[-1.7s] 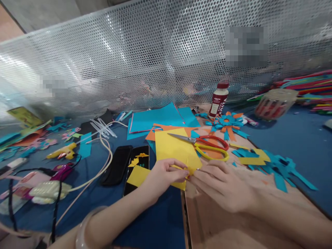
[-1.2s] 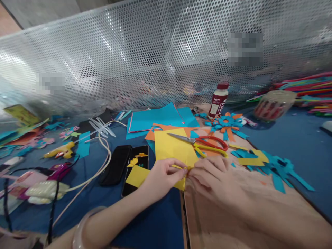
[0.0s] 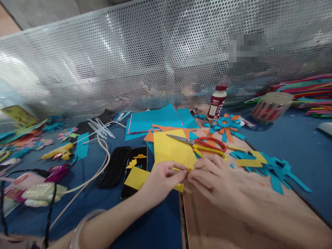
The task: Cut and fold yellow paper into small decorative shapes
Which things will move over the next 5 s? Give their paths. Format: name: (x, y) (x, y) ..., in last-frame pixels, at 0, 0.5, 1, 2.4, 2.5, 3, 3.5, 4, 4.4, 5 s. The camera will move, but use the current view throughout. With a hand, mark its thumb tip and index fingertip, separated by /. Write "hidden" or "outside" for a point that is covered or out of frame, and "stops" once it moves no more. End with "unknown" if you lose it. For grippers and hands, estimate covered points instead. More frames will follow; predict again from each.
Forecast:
folded yellow paper shape: (186, 170) (189, 172) (192, 172) (190, 168) (189, 168) (188, 169) (189, 172) (151, 146) (140, 155) (135, 157)
left hand: (190, 172)/(189, 171) (189, 174)/(189, 173) (190, 179)/(190, 176) (192, 174)/(191, 175) (192, 173)/(190, 177) (190, 174)/(189, 179) (190, 176)/(186, 182) (153, 140)/(156, 146) (139, 159)/(142, 150) (133, 156)/(135, 151)
right hand: (192, 176)/(190, 180) (193, 173)/(192, 173) (194, 174)/(191, 169) (193, 171)/(197, 176) (193, 171)/(199, 178) (191, 171)/(193, 180) (192, 173)/(194, 180) (175, 152)/(180, 157) (145, 152)/(150, 157) (137, 156)/(139, 158)

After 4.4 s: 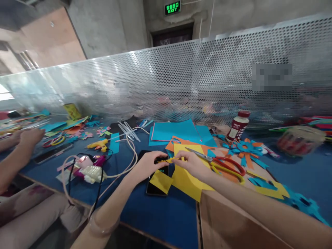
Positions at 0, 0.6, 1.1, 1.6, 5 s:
folded yellow paper shape: (169, 160) (163, 161) (161, 162) (162, 163) (162, 167)
left hand: (169, 163)/(170, 157) (162, 160)/(163, 156) (157, 165)/(158, 160) (155, 166)/(157, 164) unknown
right hand: (174, 159)/(176, 164) (166, 161)/(166, 163) (165, 171)/(166, 169) (170, 160)/(163, 161) (222, 185)/(212, 182)

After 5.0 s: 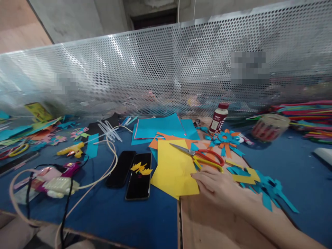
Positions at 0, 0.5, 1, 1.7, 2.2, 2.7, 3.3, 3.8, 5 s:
small yellow paper square: hidden hidden hidden (193, 174) (193, 177) (198, 185) (192, 174) (196, 178) (197, 183)
right hand: (200, 180)/(192, 178) (202, 181)/(193, 179) (202, 173)/(200, 170) (202, 171)/(202, 169) (203, 173)/(201, 167) (203, 178)/(210, 161) (204, 172)/(201, 167) (205, 174)/(203, 171) (207, 179)/(203, 174)

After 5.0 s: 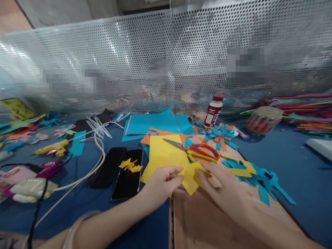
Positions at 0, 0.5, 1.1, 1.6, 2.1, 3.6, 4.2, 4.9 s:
small yellow paper square: (190, 177) (187, 179) (182, 176) (182, 174) (183, 176) (180, 172) stops
left hand: (188, 176)/(192, 174) (185, 173)/(188, 175) (182, 167)/(184, 169) (182, 167)/(183, 165) (184, 167)/(189, 169) (187, 177)/(185, 176) (187, 179)/(187, 178) (188, 179)/(188, 178)
right hand: (201, 172)/(196, 167) (201, 173)/(197, 170) (198, 175)/(189, 170) (195, 174)/(193, 169) (200, 176)/(194, 171) (191, 180)/(189, 180) stops

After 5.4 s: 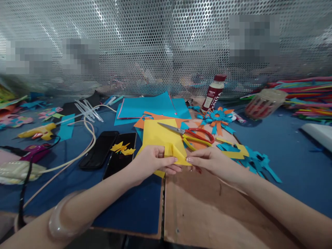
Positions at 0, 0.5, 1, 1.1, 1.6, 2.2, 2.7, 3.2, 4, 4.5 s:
left hand: (179, 160)/(181, 160) (179, 160)/(181, 160) (179, 160)/(181, 160) (178, 160)/(180, 160) (178, 159)/(179, 158) (180, 162)/(181, 162) (182, 164)/(178, 169) (179, 161)/(179, 163) (179, 160)/(176, 163) (176, 156)/(172, 159)
right hand: (187, 159)/(187, 168) (188, 163)/(188, 173) (187, 163)/(190, 174) (187, 163)/(189, 174) (187, 161)/(185, 169) (183, 163)/(188, 172) (181, 166)/(184, 173) (181, 157)/(181, 168) (180, 160)/(181, 170) (179, 165)/(182, 176)

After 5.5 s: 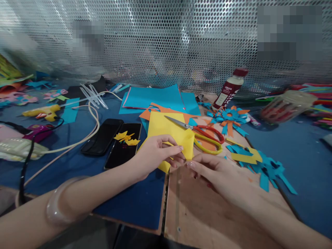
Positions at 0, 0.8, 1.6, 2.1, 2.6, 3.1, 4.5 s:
small yellow paper square: (185, 146) (186, 145) (187, 146) (190, 148) (191, 147) (192, 152) (193, 155)
left hand: (185, 148)/(179, 150) (184, 147)/(180, 150) (186, 149)/(178, 153) (189, 152)/(182, 155) (186, 153)/(181, 155) (188, 156)/(183, 159) (189, 161)/(182, 164)

